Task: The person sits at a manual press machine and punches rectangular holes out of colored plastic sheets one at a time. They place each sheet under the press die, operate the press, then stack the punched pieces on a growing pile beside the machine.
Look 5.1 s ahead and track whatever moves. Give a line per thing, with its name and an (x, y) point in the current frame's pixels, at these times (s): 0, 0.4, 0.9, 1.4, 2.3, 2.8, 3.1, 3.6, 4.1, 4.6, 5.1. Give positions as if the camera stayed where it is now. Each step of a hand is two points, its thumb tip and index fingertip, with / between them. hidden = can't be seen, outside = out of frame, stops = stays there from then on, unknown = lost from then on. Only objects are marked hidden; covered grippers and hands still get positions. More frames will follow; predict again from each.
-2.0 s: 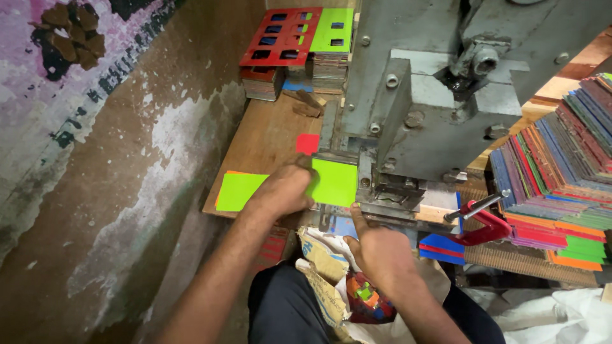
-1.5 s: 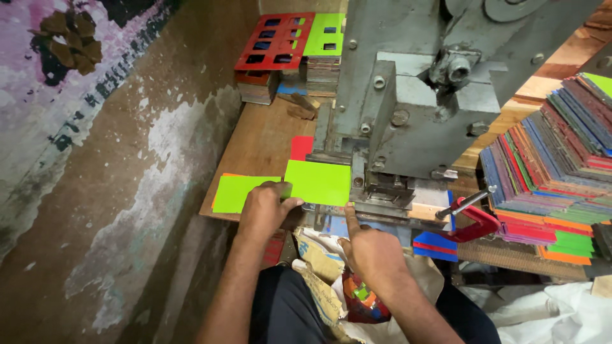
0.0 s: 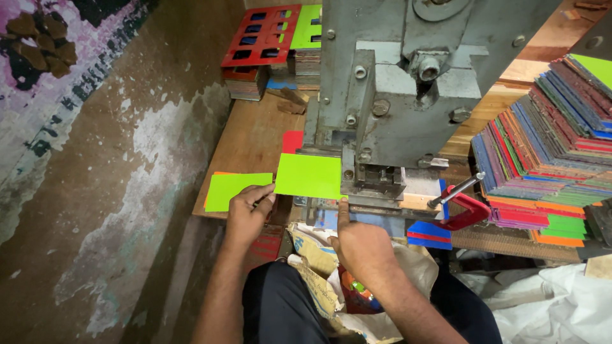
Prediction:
lime green plastic sheet: (308, 176) (317, 177) (334, 184) (334, 184) (333, 185) (332, 182) (332, 182) (331, 181) (330, 181) (303, 260) (415, 273)
left hand: (272, 197)/(274, 183) (285, 205)/(283, 185) (315, 231)/(313, 192) (322, 236)/(319, 192) (322, 236)/(318, 191) (319, 214)/(314, 190) (313, 185)/(310, 189) (327, 181)/(321, 190) (327, 183)/(320, 190) (267, 255)/(267, 254) (300, 254)/(305, 239)
right hand: (333, 242)/(348, 201) (346, 239)/(357, 200) (365, 238)/(390, 203) (365, 239)/(394, 206) (365, 240)/(394, 206) (366, 249)/(395, 214) (363, 270)/(387, 232) (368, 280)/(388, 241) (370, 279)/(388, 239) (340, 299)/(362, 234) (454, 292)/(462, 252)

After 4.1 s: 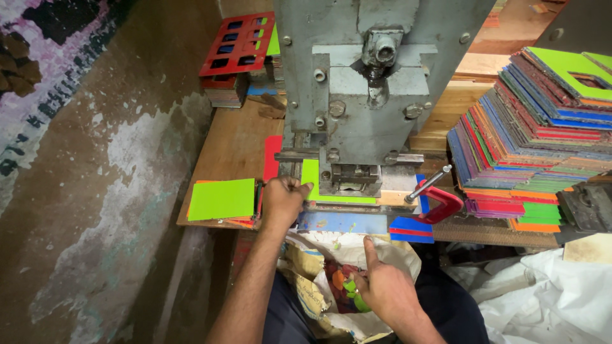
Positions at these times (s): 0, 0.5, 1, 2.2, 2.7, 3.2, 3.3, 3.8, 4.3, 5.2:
lime green plastic sheet: (312, 183) (286, 263) (393, 268) hidden hidden hidden hidden hidden hidden hidden
lime green plastic sheet: (221, 200) (221, 200) (221, 200) (241, 202) (222, 199) (215, 203) (213, 203) (275, 182) (288, 179) (292, 182)
lime green plastic sheet: hidden hidden hidden hidden hidden (209, 230) (207, 230) (204, 214) stops
lime green plastic sheet: hidden hidden hidden hidden hidden (228, 192) (223, 192) (151, 183) stops
left hand: (309, 185)/(303, 193) (252, 260)/(252, 259) (285, 257)/(290, 242) (223, 231)/(216, 188) (209, 227)/(201, 189) (202, 227)/(191, 197) (205, 225)/(193, 193) (263, 205)/(248, 174) (272, 202)/(260, 172) (278, 205)/(265, 178)
right hand: (356, 277)/(372, 237) (323, 298)/(342, 233) (431, 284)/(438, 244) (494, 188)/(496, 190) (318, 267)/(323, 251) (312, 263)/(316, 245) (312, 263)/(315, 243) (312, 235)/(318, 196) (321, 236)/(326, 199) (320, 237)/(328, 200)

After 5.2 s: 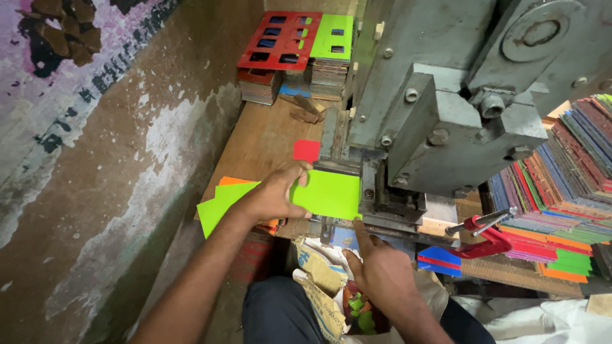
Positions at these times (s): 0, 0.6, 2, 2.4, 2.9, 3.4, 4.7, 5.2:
lime green plastic sheet: (327, 194) (323, 190) (350, 201) (349, 201) (347, 199) (346, 196) (323, 232) (373, 307)
left hand: (307, 215)/(298, 185) (296, 205)/(285, 191) (346, 213)/(334, 207) (346, 213)/(333, 206) (341, 211)/(331, 202) (339, 209)/(330, 201) (289, 238)/(289, 240) (280, 271)/(276, 253)
right hand: (346, 255)/(358, 218) (341, 258)/(360, 217) (372, 258)/(409, 226) (371, 257)/(410, 226) (373, 263)/(406, 225) (370, 261)/(402, 224) (372, 282)/(403, 229) outside/(396, 280)

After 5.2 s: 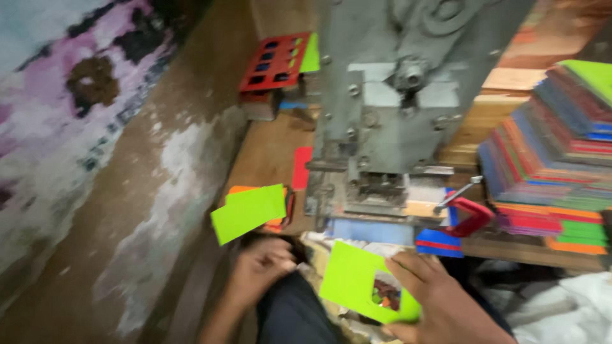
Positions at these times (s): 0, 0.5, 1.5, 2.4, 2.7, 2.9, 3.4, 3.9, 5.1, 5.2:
lime green plastic sheet: (363, 282) outside hidden hidden hidden hidden outside stops
lime green plastic sheet: (243, 216) (249, 212) (300, 199) (321, 188) (317, 187) (318, 187) (318, 187) (318, 187) (326, 188) (334, 191)
left hand: (287, 262)/(283, 247) (244, 246)/(240, 193) (282, 232)/(279, 182) (302, 214)/(305, 170) (291, 207)/(282, 183) (291, 204)/(285, 194) (289, 204)/(284, 198) (289, 204)/(284, 199) (303, 206)/(297, 200) (314, 207)/(308, 201)
right hand: (391, 328)/(388, 259) outside (441, 225)/(441, 201) (351, 239)/(358, 211) (345, 239)/(358, 211) (345, 241)/(359, 210) (341, 245)/(355, 210) (339, 247)/(355, 209) (347, 248)/(369, 212) (356, 246)/(382, 212)

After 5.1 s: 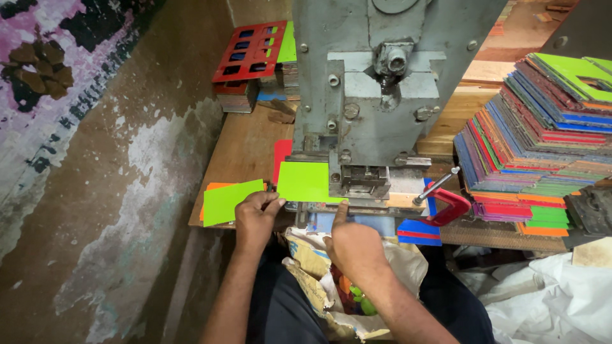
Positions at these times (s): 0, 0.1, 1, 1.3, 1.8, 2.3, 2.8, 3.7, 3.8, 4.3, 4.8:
lime green plastic sheet: (306, 182) (314, 184) (323, 187) (323, 187) (321, 186) (320, 186) (320, 186) (318, 186) (322, 198) (307, 259) outside
left hand: (283, 200)/(277, 195) (295, 201)/(289, 195) (318, 201)/(311, 199) (318, 201)/(312, 199) (318, 201)/(310, 197) (316, 201)/(308, 196) (310, 195)/(303, 191) (313, 195)/(309, 202) (301, 205)/(299, 211) (274, 272)/(277, 268) (231, 233)/(230, 184)
right hand: (329, 240)/(350, 204) (338, 238)/(362, 203) (354, 235)/(382, 206) (355, 236)/(383, 206) (355, 238)/(383, 206) (354, 240)/(382, 207) (357, 237)/(384, 205) (362, 239)/(391, 206) (362, 243)/(389, 206) (341, 300)/(339, 234) outside

